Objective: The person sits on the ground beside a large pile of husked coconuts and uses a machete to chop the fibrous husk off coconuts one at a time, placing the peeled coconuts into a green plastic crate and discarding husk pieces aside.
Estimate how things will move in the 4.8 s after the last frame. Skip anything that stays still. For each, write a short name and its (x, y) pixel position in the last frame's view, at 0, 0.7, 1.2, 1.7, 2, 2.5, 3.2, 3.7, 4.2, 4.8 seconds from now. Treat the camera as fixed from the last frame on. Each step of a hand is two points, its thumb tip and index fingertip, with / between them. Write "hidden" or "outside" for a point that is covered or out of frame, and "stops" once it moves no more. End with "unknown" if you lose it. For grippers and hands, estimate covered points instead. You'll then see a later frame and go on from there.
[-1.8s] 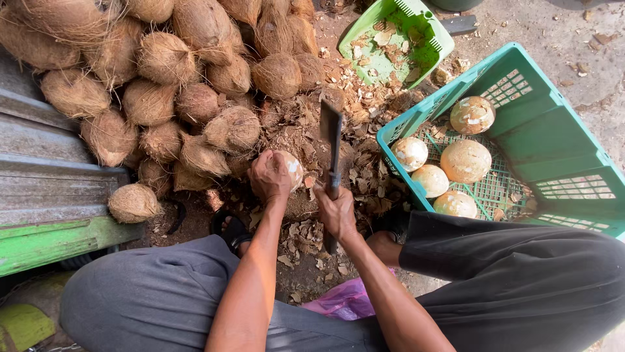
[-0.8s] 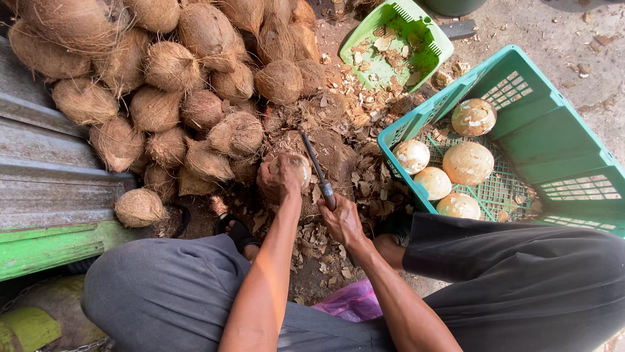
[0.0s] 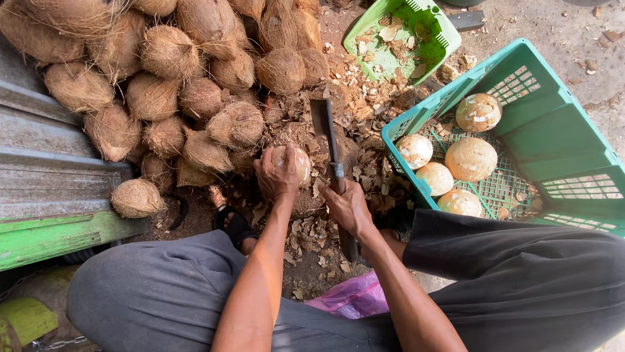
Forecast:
machete: (337, 171) (335, 171) (331, 181) (331, 184) (333, 181) (327, 186) (324, 179) (327, 181) (326, 180) (320, 183)
left hand: (292, 146)/(274, 150) (288, 147)/(270, 150) (283, 140)/(282, 154) (284, 145)/(282, 154) (286, 147)/(284, 158) (286, 145)/(283, 156) (285, 146)/(282, 161) (283, 149)/(280, 157) (286, 149)/(277, 151) (278, 142)/(284, 159)

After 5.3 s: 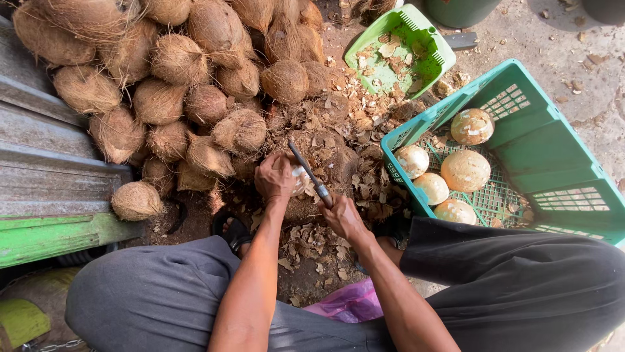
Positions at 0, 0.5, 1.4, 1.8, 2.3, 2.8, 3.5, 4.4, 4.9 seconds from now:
machete: (322, 192) (323, 189) (334, 164) (326, 189) (330, 189) (335, 189) (334, 181) (330, 187) (326, 189)
left hand: (289, 153)/(283, 156) (287, 157)/(284, 159) (279, 161)/(270, 152) (287, 145)/(283, 152) (296, 150)/(293, 157) (294, 146)/(288, 147) (283, 145)/(285, 157) (281, 144)/(279, 150) (266, 151)/(276, 168)
right hand: (321, 202)/(330, 213) (317, 204)/(330, 212) (321, 178)/(335, 188) (321, 199)/(332, 208) (329, 199)/(334, 211) (331, 199)/(342, 207) (325, 192)/(339, 205) (317, 201)/(333, 207) (320, 196)/(329, 207)

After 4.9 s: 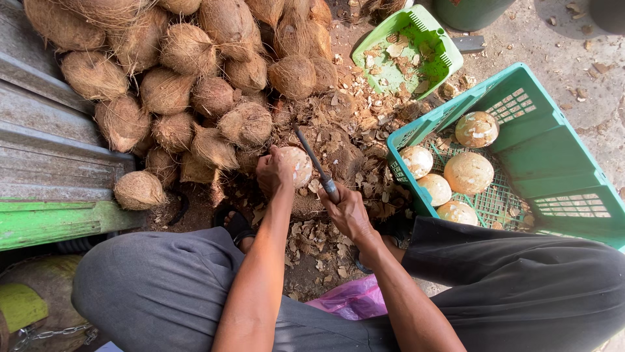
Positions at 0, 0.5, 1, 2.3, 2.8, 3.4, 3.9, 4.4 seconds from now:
machete: (329, 186) (329, 187) (340, 183) (332, 176) (321, 184) (326, 190) (340, 179) (330, 181)
pale peeled coconut: (292, 167) (291, 168) (293, 170) (292, 165) (293, 165) (291, 173) (291, 166) (286, 156)
left hand: (269, 146)/(279, 163) (268, 149)/(280, 163) (288, 147)/(278, 151) (308, 184)/(284, 141) (308, 184)/(282, 148) (298, 192)/(287, 145) (300, 191)/(285, 145) (301, 162)/(268, 140)

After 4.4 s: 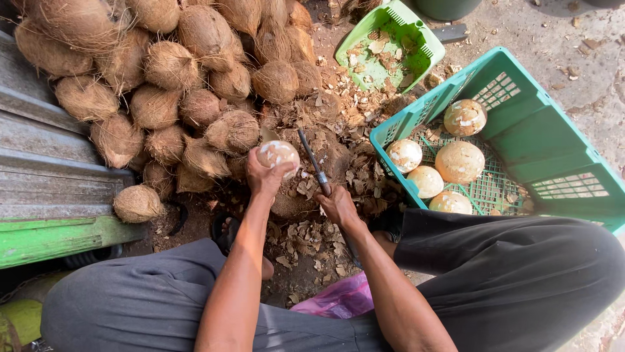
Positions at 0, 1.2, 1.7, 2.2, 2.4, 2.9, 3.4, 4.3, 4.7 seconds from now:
machete: (323, 181) (324, 171) (297, 206) (288, 216) (319, 199) (366, 144) (377, 115) (339, 164) (322, 187)
pale peeled coconut: (277, 159) (435, 158) stops
brown fibrous coconut: (138, 203) (138, 203) (145, 211) (167, 213) (178, 200) (266, 162) (279, 169) stops
left hand: (293, 164)/(260, 146) (264, 116)/(252, 113) (155, 191)/(137, 227) (163, 191)/(165, 201) (176, 174)/(181, 172) (289, 173)/(257, 136) (264, 147)/(269, 164) (264, 151)/(266, 166) (254, 156)/(261, 169)
right hand: (315, 195)/(325, 200) (311, 182)/(325, 194) (292, 219)/(309, 228) (287, 230)/(298, 232) (321, 214)/(330, 215) (349, 158)/(356, 164) (352, 147)/(357, 146) (325, 179)/(333, 192) (316, 204)/(320, 210)

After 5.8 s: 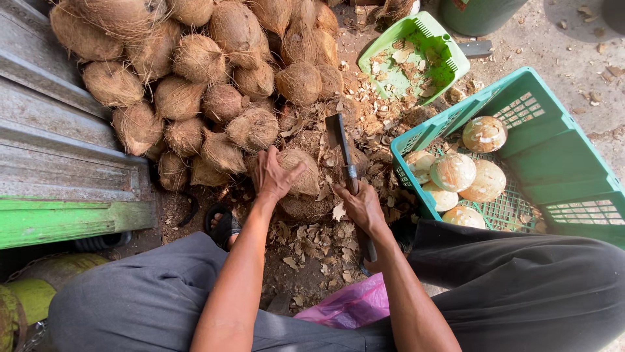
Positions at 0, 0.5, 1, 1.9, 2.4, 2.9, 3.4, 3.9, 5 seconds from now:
machete: (352, 176) (358, 175) (373, 169) (418, 139) (368, 182) (362, 191) (349, 197) (349, 195) (341, 156)
brown fibrous coconut: (296, 171) (273, 160) (265, 161) (307, 167) (312, 165) (313, 167) (310, 170) stops
left hand: (306, 164)/(280, 153) (279, 152)/(257, 146) (263, 149)/(235, 159) (318, 151)/(281, 145) (300, 142)/(296, 157) (295, 146)/(298, 161) (301, 150)/(299, 155) (299, 151)/(298, 153) (287, 156)/(293, 162)
right hand: (338, 187)/(351, 198) (351, 191)/(369, 204) (370, 180)/(380, 183) (395, 153)/(400, 166) (351, 192)/(358, 203) (347, 195)/(351, 210) (338, 198)/(346, 214) (336, 207)/(349, 220) (342, 173)/(345, 167)

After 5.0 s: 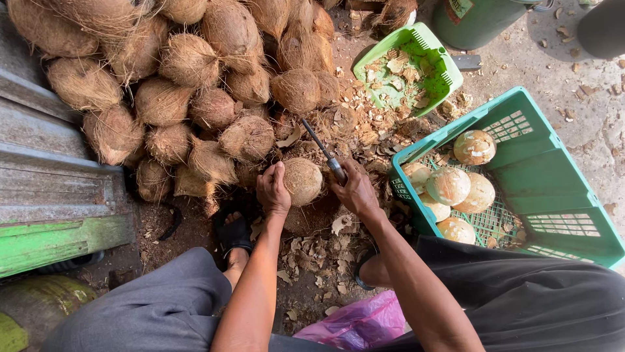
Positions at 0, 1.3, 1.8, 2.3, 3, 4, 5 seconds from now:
machete: (334, 164) (367, 182) (355, 188) (346, 193) (384, 180) (342, 199) (365, 191)
left hand: (279, 164)/(284, 169) (318, 178)/(296, 148) (305, 156)/(286, 143) (286, 149)/(288, 170) (294, 154)/(295, 166) stops
right hand: (335, 181)/(337, 175) (355, 198)/(359, 202) (344, 206)/(352, 210) (336, 203)/(346, 213) (363, 201)/(365, 217) (332, 207)/(341, 224) (345, 200)/(352, 220)

